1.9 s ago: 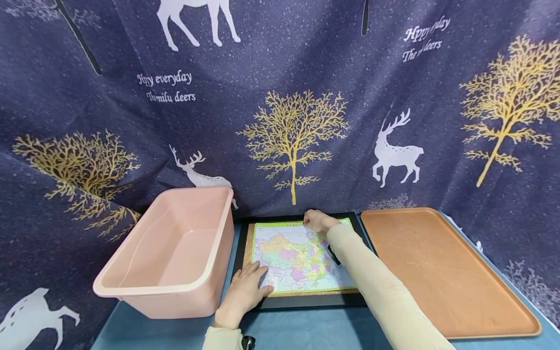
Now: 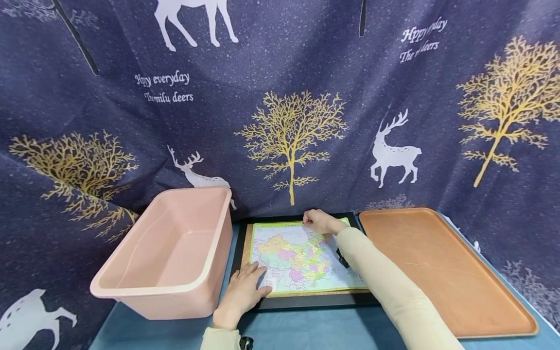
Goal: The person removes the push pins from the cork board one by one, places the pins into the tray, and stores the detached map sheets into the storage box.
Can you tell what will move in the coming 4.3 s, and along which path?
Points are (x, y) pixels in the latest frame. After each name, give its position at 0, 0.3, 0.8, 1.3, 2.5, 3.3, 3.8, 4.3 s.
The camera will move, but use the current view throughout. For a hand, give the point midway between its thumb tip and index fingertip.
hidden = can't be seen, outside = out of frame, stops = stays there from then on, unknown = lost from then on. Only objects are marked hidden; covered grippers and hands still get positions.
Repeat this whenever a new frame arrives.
right hand: (306, 224) (310, 224) (326, 230) (349, 235) (405, 260) (427, 256) (428, 260) (424, 261)

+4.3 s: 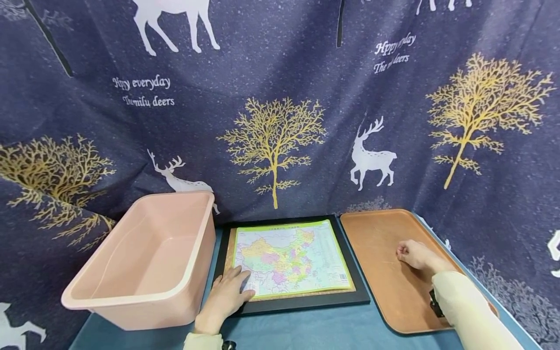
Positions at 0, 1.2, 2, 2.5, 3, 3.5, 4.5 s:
right hand: (400, 259) (388, 241) (365, 238) (348, 238) (338, 237) stops

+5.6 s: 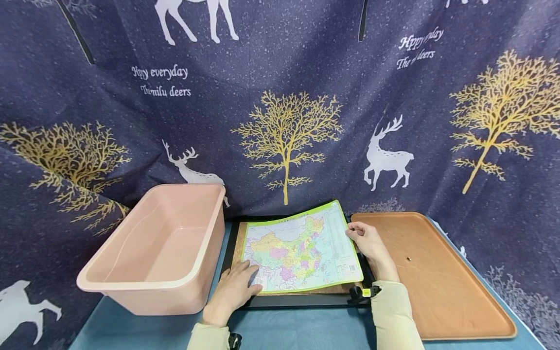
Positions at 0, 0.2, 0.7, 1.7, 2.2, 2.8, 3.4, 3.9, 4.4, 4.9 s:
green-bordered map sheet: (298, 252) (299, 251) (299, 250) (299, 245) (298, 240) (294, 232) (293, 226) (293, 218) (281, 211) (252, 211)
left hand: (259, 279) (260, 278) (264, 271) (231, 266) (190, 272) (152, 286) (149, 288) stops
right hand: (346, 230) (346, 229) (347, 227) (350, 222) (350, 218) (351, 214) (350, 211) (356, 207) (346, 206) (318, 206)

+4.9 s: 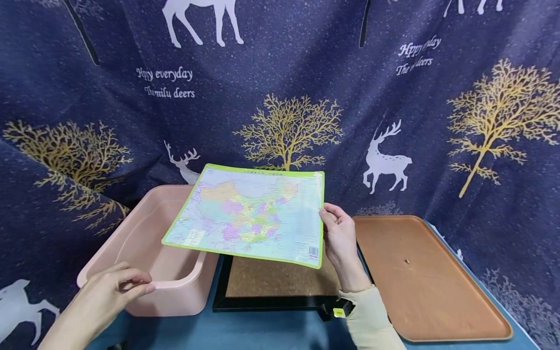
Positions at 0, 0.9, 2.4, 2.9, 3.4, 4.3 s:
green-bordered map sheet: (254, 212) (209, 218) (195, 245) stops
left hand: (150, 288) (150, 288) (150, 289) (151, 289) (152, 289) (155, 278)
right hand: (319, 207) (259, 192) (216, 208) (211, 208) (220, 217) (280, 230)

